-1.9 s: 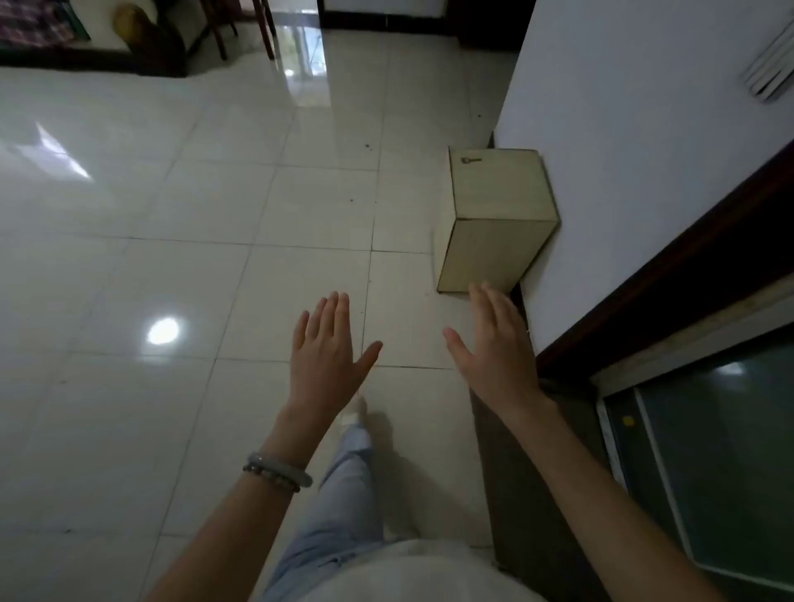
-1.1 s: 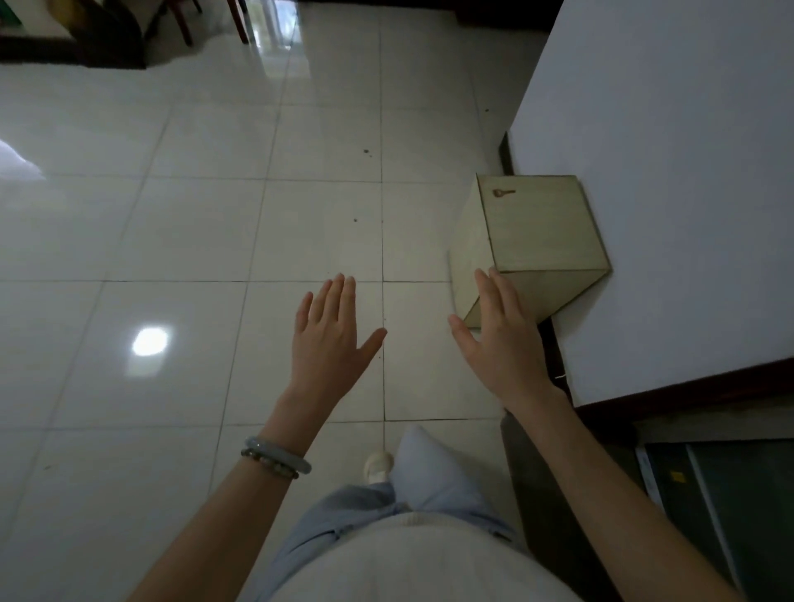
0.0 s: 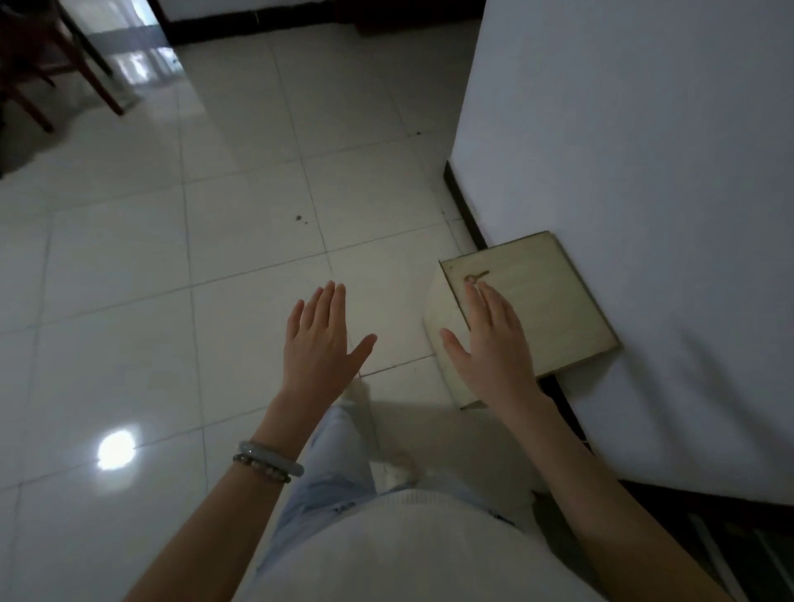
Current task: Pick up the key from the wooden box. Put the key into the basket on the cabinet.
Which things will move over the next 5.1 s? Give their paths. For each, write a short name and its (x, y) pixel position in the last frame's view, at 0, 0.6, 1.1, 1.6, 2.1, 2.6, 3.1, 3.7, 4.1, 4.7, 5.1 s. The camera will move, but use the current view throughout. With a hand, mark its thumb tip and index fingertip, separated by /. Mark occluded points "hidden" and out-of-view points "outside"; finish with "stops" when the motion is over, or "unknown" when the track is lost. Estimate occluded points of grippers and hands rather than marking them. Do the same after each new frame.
brass key: (475, 277) (475, 277) (475, 277) (475, 277) (475, 277) (472, 266) (453, 172) (388, 104) (320, 88) (272, 4) outside
left hand: (373, 333)/(335, 285) (374, 195)/(369, 154) (421, 198)/(433, 164) (449, 247)/(458, 225) (457, 285)/(468, 276) (474, 261)/(473, 261) (460, 148)/(460, 142) (383, 77)/(383, 66) (314, 63)/(313, 52) outside outside
right hand: (444, 328)/(471, 283) (442, 203)/(477, 182) (472, 216)/(502, 206) (480, 260)/(494, 256) (475, 287)/(486, 282) (482, 275)/(494, 270) (449, 167)/(459, 163) (384, 95)/(385, 93) (358, 84)/(364, 67) outside outside

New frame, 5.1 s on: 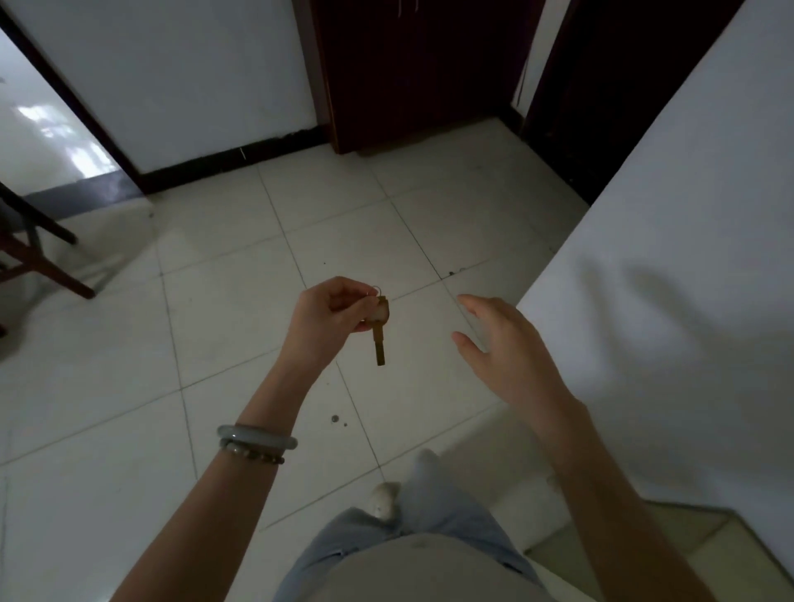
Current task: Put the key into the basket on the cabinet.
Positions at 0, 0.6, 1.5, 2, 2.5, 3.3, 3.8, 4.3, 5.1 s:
brass key: (378, 325) (388, 144) (378, 25) outside outside outside outside outside outside
left hand: (375, 301)/(377, 295) (386, 128)/(387, 121) (379, 15)/(381, 9) outside outside outside outside outside outside
right hand: (456, 330)/(461, 292) (442, 141)/(447, 116) (417, 14)/outside outside outside outside outside outside outside

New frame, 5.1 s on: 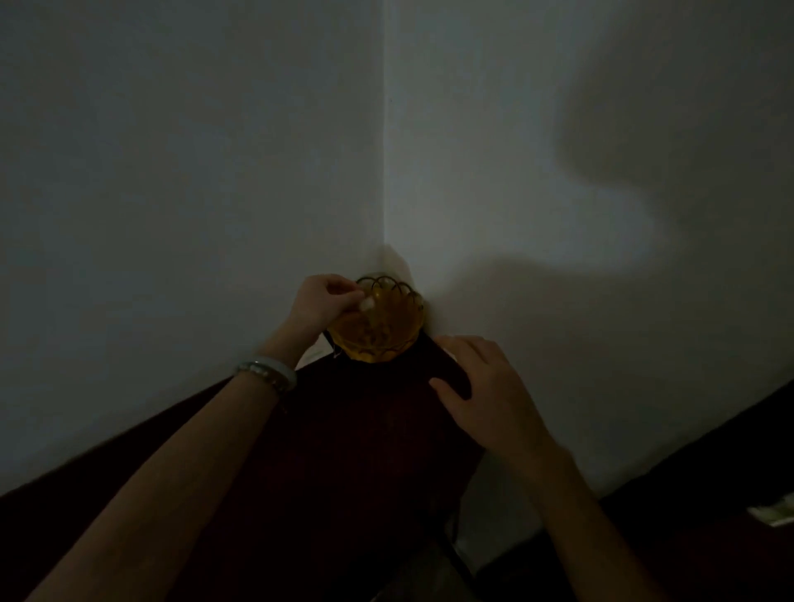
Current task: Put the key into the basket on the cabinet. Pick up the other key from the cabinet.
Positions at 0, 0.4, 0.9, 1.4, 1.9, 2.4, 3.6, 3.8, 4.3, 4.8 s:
brass key: (370, 310) (376, 317) (378, 324) (375, 330) (375, 330) (375, 330) hidden hidden hidden hidden
left hand: (361, 295)/(359, 293) (372, 302)/(372, 303) (378, 314)/(374, 321) (355, 312)/(349, 293) (246, 433)/(218, 388) outside unknown
right hand: (433, 378)/(439, 336) (429, 358)/(434, 318) (434, 364)/(437, 323) (426, 368)/(430, 327) (304, 418)/(293, 371) outside/(123, 586) unknown

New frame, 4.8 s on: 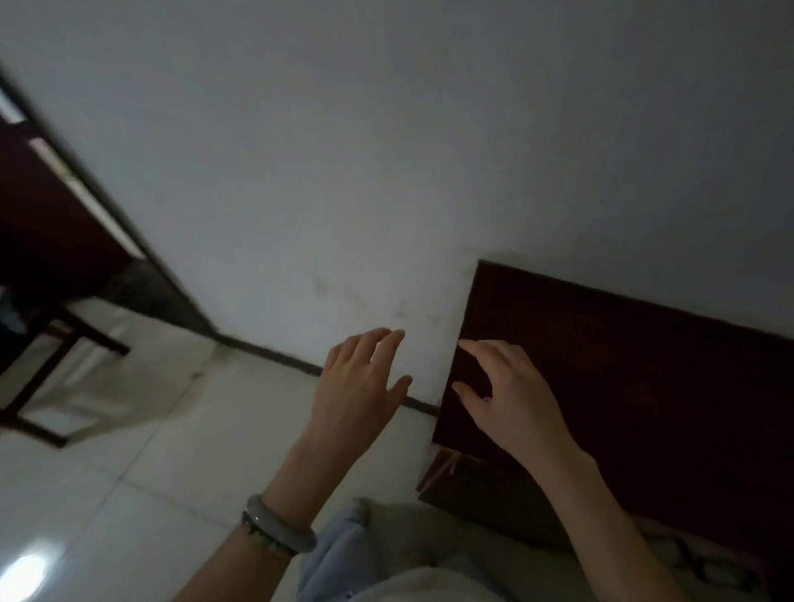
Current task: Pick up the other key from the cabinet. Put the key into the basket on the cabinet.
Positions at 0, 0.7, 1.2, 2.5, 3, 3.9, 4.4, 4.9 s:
silver key: (492, 418) (492, 418) (493, 417) (636, 534) outside outside outside outside
left hand: (407, 382)/(397, 335) (440, 389)/(459, 356) (482, 418)/(474, 405) (675, 511)/(682, 526) outside outside outside outside
right hand: (454, 384)/(460, 338) (494, 442)/(528, 419) (521, 492)/(563, 474) outside outside outside outside outside

